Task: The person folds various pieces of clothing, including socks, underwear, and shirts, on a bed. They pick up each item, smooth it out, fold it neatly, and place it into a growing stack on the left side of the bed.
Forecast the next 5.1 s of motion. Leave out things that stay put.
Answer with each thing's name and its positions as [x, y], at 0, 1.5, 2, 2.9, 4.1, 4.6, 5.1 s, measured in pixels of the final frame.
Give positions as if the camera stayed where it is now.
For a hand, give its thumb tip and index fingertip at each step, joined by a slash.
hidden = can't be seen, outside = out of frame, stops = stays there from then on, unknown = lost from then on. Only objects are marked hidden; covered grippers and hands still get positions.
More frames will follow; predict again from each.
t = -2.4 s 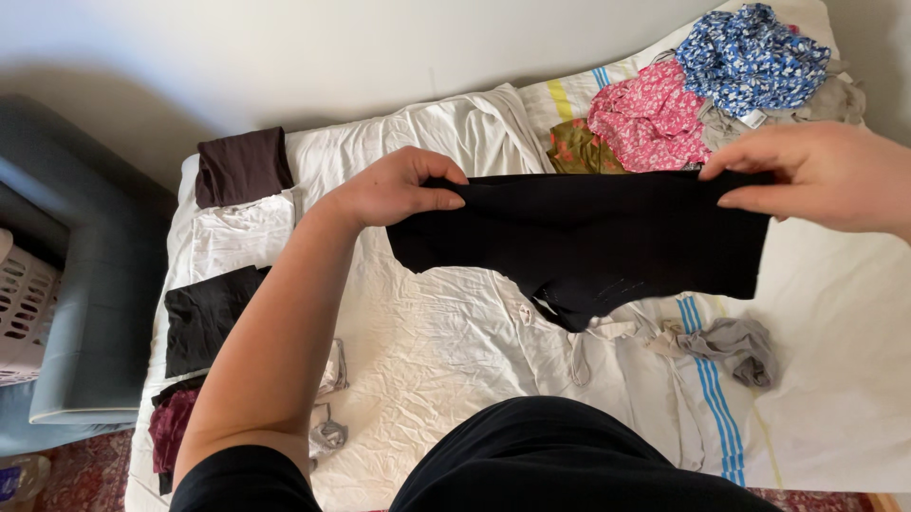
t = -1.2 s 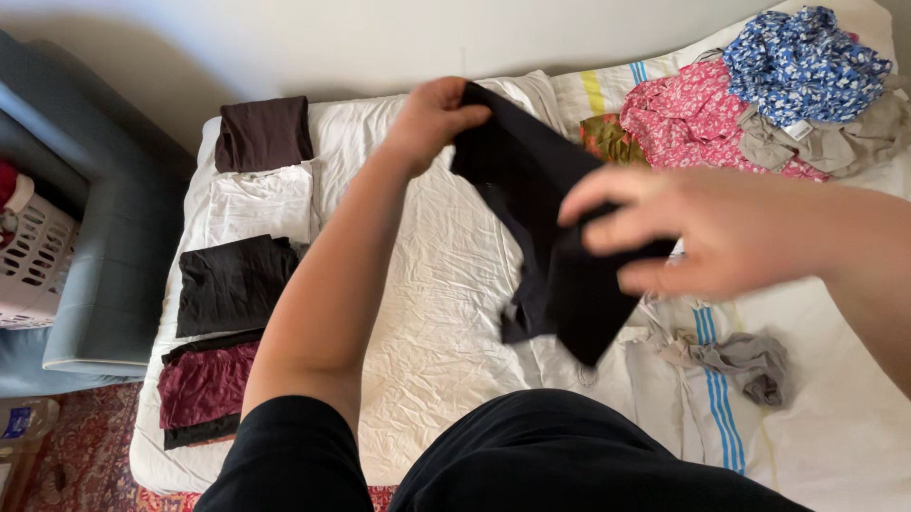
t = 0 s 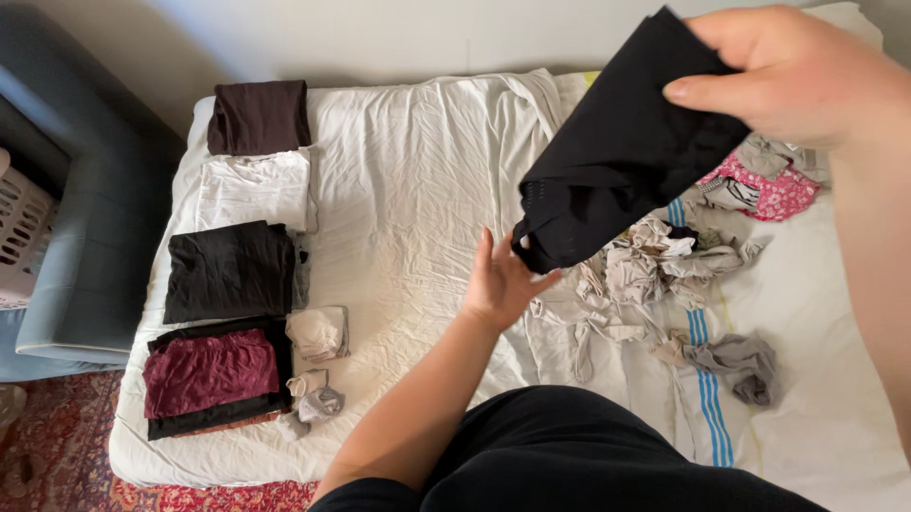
black underwear: [626, 149] [616, 196] [564, 198] [321, 305] [304, 298] [318, 309] [309, 323]
left hand: [487, 226]/[524, 218] [509, 210]/[512, 198] [505, 228]/[530, 218] [327, 338]/[322, 326] [313, 311]/[293, 298] [344, 313]/[313, 304] [435, 317]/[415, 301]
right hand: [672, 98]/[641, 79] [664, 163]/[699, 113] [540, 275]/[531, 249] [340, 266]/[338, 269] [323, 306]/[328, 307] [422, 309]/[421, 317] [588, 294]/[591, 297]

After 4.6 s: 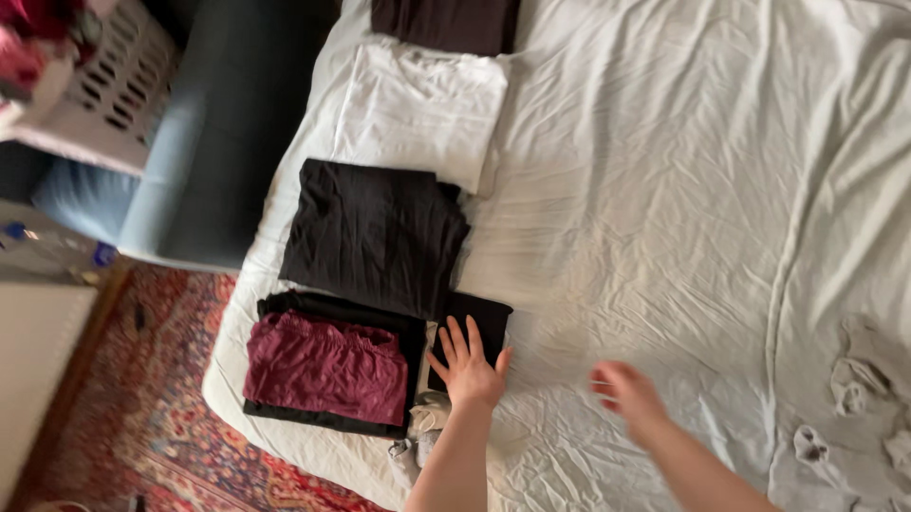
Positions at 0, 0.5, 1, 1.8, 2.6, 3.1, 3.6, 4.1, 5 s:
black underwear: [474, 334] [476, 366] stops
left hand: [507, 351]/[467, 318] [650, 425]/[620, 382] [729, 502]/[711, 455] outside/[829, 505] outside outside outside outside unknown
right hand: [606, 365]/[599, 371] [891, 453]/[890, 453] outside outside outside outside outside unknown

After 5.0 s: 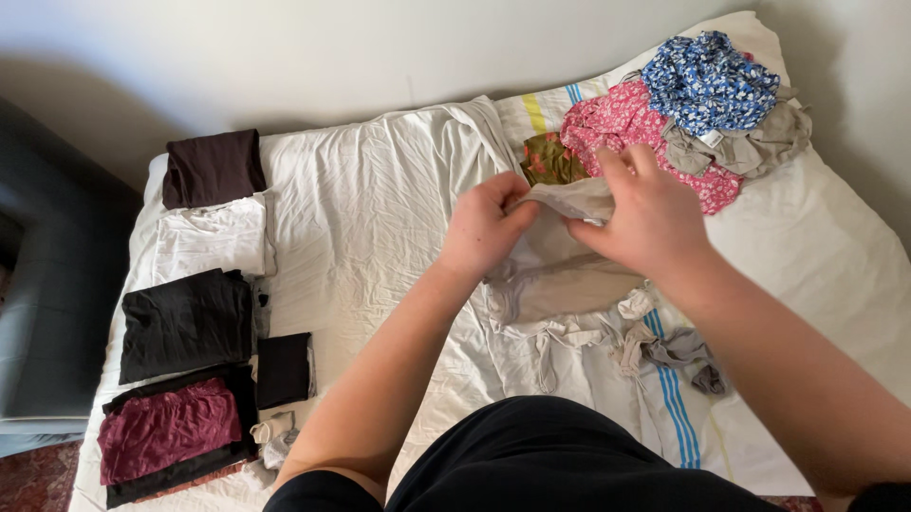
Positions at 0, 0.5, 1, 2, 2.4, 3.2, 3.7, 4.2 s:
light grey underwear: [562, 256] [565, 236] [570, 262] [545, 280] [551, 287] [526, 230] [474, 227] [442, 205]
left hand: [533, 207]/[524, 201] [451, 234]/[460, 207] [444, 236]/[439, 241] [485, 251]/[492, 253] [458, 268]/[455, 263] [403, 220]/[412, 223] [333, 203]/[326, 208] [302, 173]/[315, 166]
right hand: [580, 229]/[604, 152] [664, 213]/[651, 194] [700, 250]/[707, 257] [599, 263]/[599, 265] [629, 258]/[627, 268] [644, 189]/[632, 195] [568, 214]/[579, 211] [527, 190]/[549, 183]

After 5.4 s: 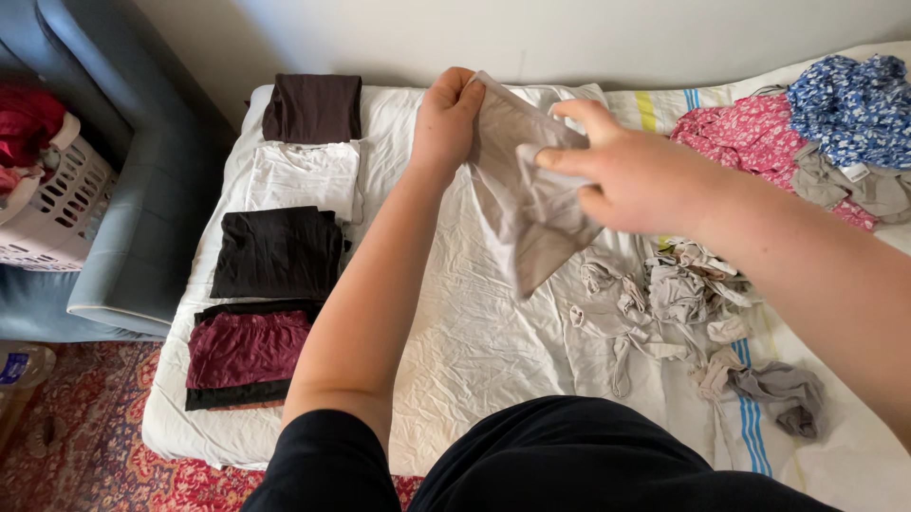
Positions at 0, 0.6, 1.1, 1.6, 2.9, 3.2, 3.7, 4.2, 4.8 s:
light grey underwear: [527, 185] [576, 181] [626, 218] [635, 244] [382, 238] [362, 283] [355, 302] [346, 280] [346, 280]
left hand: [482, 82]/[489, 89] [613, 202]/[613, 193] [536, 269]/[552, 243] [523, 278]/[532, 259] [398, 266]/[403, 259] [372, 309]/[366, 301] [353, 338]/[355, 337] [382, 325]/[389, 340] [504, 327]/[503, 329]
right hand: [581, 185]/[522, 157] [584, 149]/[587, 172] [646, 166]/[618, 173] [687, 177]/[672, 177] [416, 304]/[391, 290] [461, 336]/[442, 327] [487, 351]/[477, 340] [562, 355]/[558, 347] [627, 368]/[621, 358]

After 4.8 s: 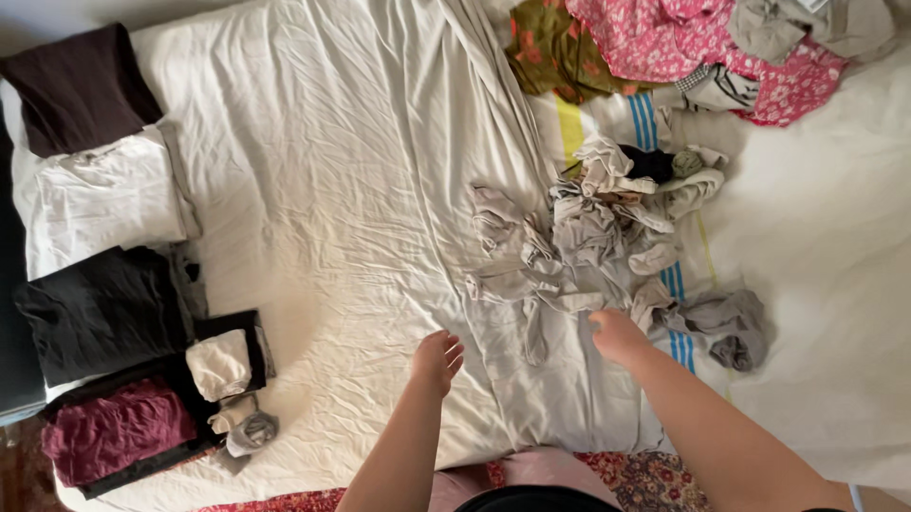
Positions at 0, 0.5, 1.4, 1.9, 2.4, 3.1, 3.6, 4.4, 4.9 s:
tan underwear: hidden hidden hidden [609, 233] [600, 240] [584, 328] [589, 306] [598, 414] [537, 412]
grey garment with black print: [587, 235] [587, 235] [587, 235] [556, 274] [512, 356] [519, 352] stops
left hand: [443, 335]/[446, 331] [490, 299]/[470, 288] [490, 305]/[476, 301] [519, 293]/[522, 298] [483, 340]/[499, 338] [591, 353]/[586, 341] [525, 368]/[522, 370] [499, 400]/[484, 407] [300, 478]/[287, 470]
right hand: [599, 334]/[593, 318] [578, 350]/[579, 347] [555, 261]/[564, 249] [573, 292]/[565, 277] [587, 253]/[607, 236] [577, 304]/[561, 303] [658, 262]/[645, 256] [700, 360]/[697, 353] [810, 271]/[818, 276]

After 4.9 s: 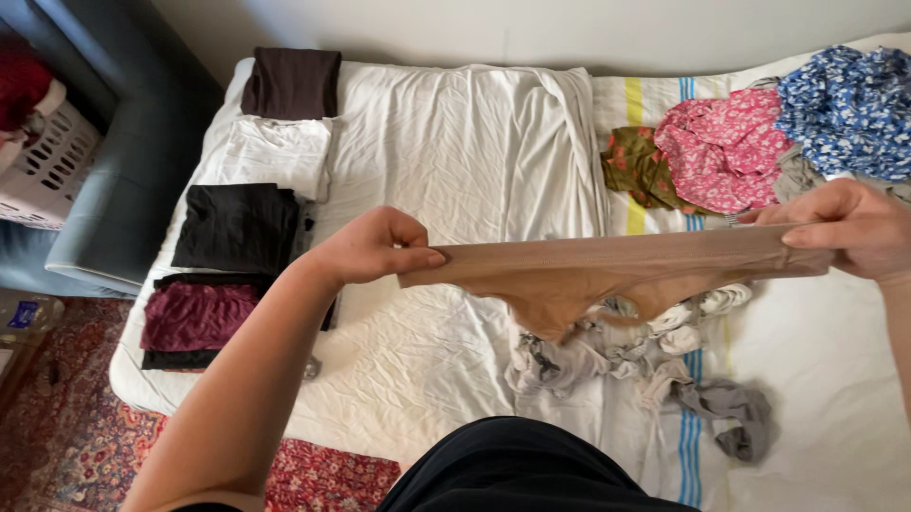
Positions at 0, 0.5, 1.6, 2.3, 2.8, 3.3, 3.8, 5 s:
tan underwear: [598, 273] [479, 276] [459, 314] [447, 263] [356, 255] [367, 245] [487, 205] [457, 259]
left hand: [431, 262]/[414, 266] [348, 239]/[336, 237] [357, 266]/[357, 286] [322, 214]/[316, 213] [386, 170]/[394, 175] [347, 244]/[371, 239] [420, 270]/[423, 285] [476, 207]/[476, 212]
right hand: [788, 242]/[793, 251] [631, 292]/[617, 296] [556, 298]/[542, 315] [593, 304]/[597, 297] [366, 266]/[382, 245] [376, 172]/[365, 181] [523, 130]/[511, 142] [507, 189]/[518, 197]

